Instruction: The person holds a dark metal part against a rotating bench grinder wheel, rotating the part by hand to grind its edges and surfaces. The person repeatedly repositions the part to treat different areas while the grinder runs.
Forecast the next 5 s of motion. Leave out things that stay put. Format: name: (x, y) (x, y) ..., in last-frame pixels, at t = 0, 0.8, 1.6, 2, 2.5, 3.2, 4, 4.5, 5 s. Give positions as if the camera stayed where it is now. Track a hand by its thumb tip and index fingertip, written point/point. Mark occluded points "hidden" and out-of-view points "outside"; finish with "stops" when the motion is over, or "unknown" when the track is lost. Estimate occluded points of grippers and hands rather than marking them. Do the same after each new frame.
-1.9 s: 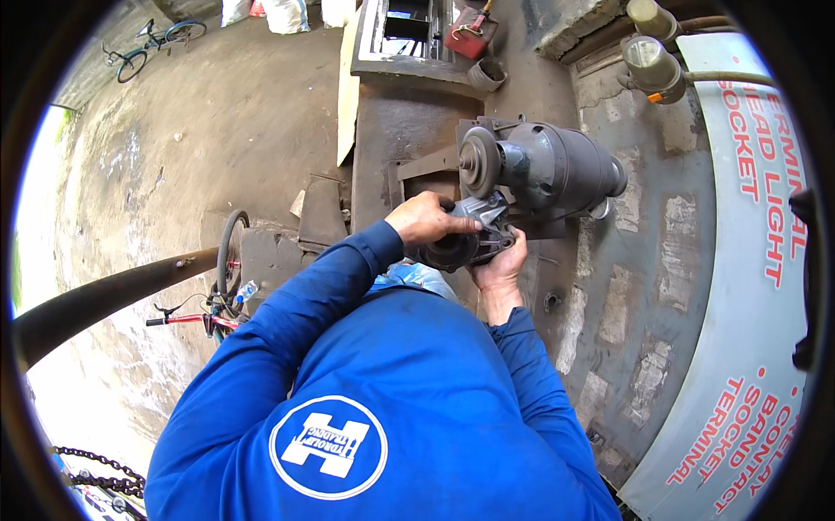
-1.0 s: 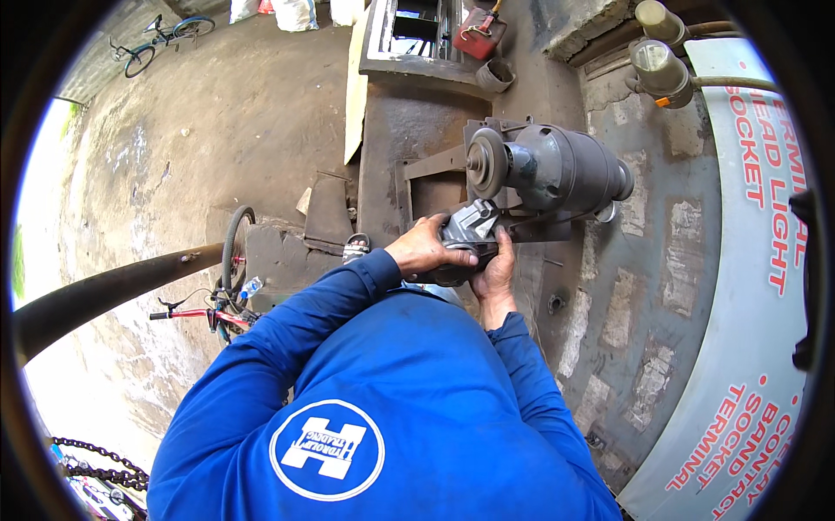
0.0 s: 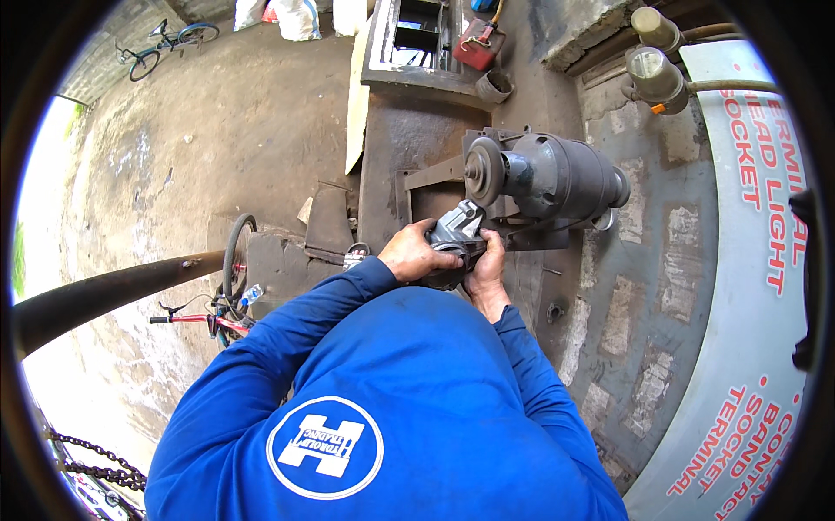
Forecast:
gray cast metal housing: (457, 237) (462, 234) (450, 231) (454, 237) (457, 242) (481, 244) (493, 232) (481, 228) (484, 241)
left hand: (457, 264)/(438, 231) (460, 259)/(444, 229) (449, 262)/(425, 219) (453, 257)/(443, 233) (463, 241)/(455, 242) (487, 259)/(474, 229) (497, 243)/(483, 218) (492, 246)/(452, 208) (491, 254)/(480, 224)
right hand: (484, 230)/(468, 225) (490, 227)/(473, 223) (479, 222)/(464, 219) (483, 224)/(469, 222) (505, 215)/(473, 211) (503, 207)/(468, 213) (480, 223)/(468, 222) (460, 244)/(454, 226) (497, 210)/(470, 217)

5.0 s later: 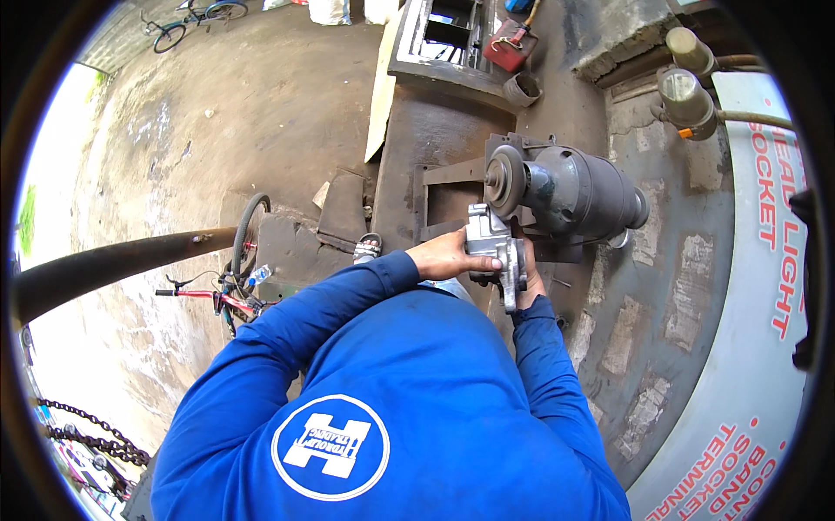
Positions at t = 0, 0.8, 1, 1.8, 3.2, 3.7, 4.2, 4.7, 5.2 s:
left hand: (503, 266)/(495, 232) (505, 246)/(494, 247) (487, 242)/(492, 247) (474, 223)/(487, 246) (492, 242)/(493, 229) (499, 264)/(491, 232) (497, 257)/(487, 229) stops
right hand: (513, 219)/(486, 223) (521, 219)/(490, 222) (523, 220)/(490, 218) (484, 251)/(521, 245) (504, 245)/(521, 224) (517, 244)/(517, 227) (516, 236)/(512, 220) (517, 237)/(515, 218) (517, 235)/(516, 214)

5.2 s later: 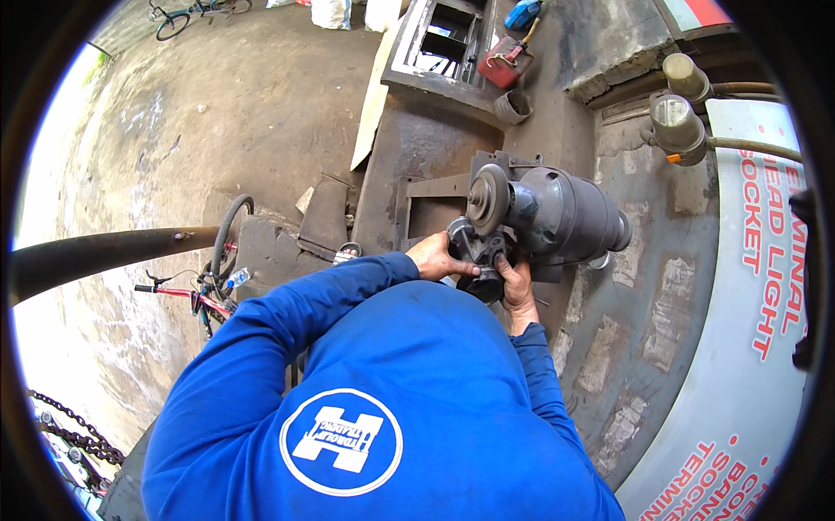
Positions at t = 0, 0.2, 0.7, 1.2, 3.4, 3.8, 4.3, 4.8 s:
right hand: (498, 253)/(498, 233) (498, 256)/(497, 235) (491, 269)/(504, 245) (494, 255)/(496, 236) (490, 259)/(492, 242) (490, 253)/(497, 234) (484, 265)/(507, 238) (490, 258)/(499, 238)

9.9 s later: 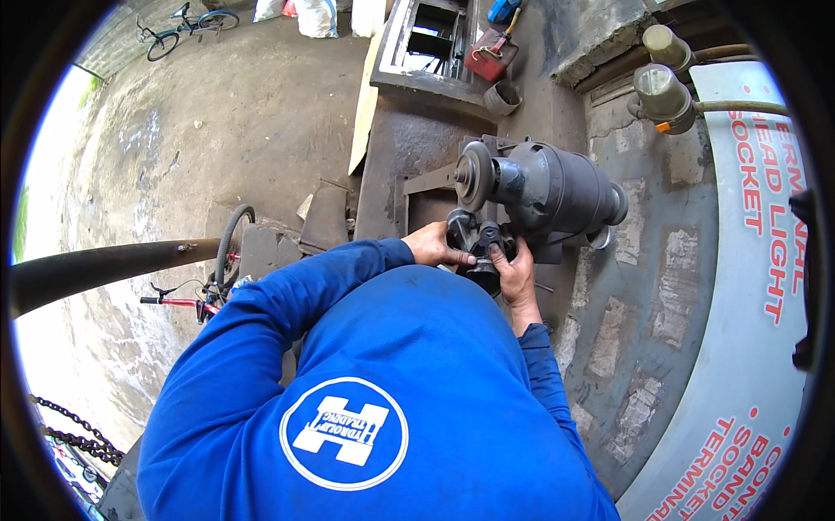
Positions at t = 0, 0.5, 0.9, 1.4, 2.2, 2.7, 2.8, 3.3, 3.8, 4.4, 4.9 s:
left hand: (473, 266)/(468, 236) (477, 260)/(482, 241) (477, 263)/(490, 246) (472, 257)/(493, 250) (467, 246)/(479, 252) (468, 242)/(478, 251) (469, 244)/(477, 254) (469, 270)/(483, 250) (468, 256)/(473, 258) (476, 259)/(474, 259) (479, 254)/(477, 258)
right hand: (488, 244)/(501, 228) (476, 260)/(518, 241) (464, 270)/(513, 250) (465, 268)/(513, 248) (460, 261)/(507, 239) (460, 258)/(506, 235) (460, 261)/(506, 240) (459, 271)/(508, 257) (459, 264)/(506, 248) stops

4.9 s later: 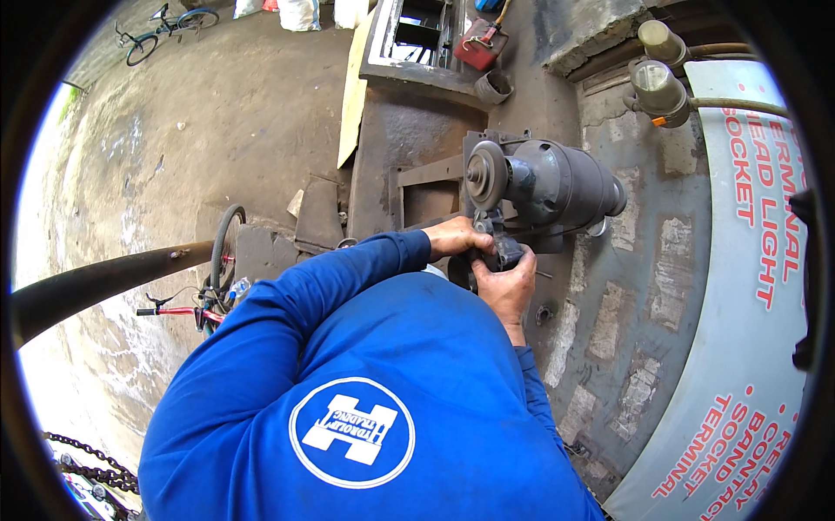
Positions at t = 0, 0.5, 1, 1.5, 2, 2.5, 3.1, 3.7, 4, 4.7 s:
gray cast metal housing: (493, 247) (497, 250) (483, 255) (472, 248) (481, 249) (472, 247) (483, 251) (469, 242) (468, 243) (480, 245)
left hand: (490, 249)/(487, 253) (501, 264)/(489, 248) (492, 255)/(477, 226) (487, 249)/(466, 228) (496, 254)/(475, 227) (485, 254)/(457, 226) (492, 263)/(473, 228) (478, 253)/(452, 227) (480, 250)/(454, 223) (493, 254)/(474, 226)
right hand: (474, 256)/(519, 245) (484, 262)/(523, 251) (506, 254)/(503, 241) (498, 241)/(486, 235) (506, 248)/(492, 238) (500, 245)/(485, 236) (510, 254)/(496, 244) (493, 243)/(482, 233) (496, 243)/(483, 231) (505, 248)/(493, 238)

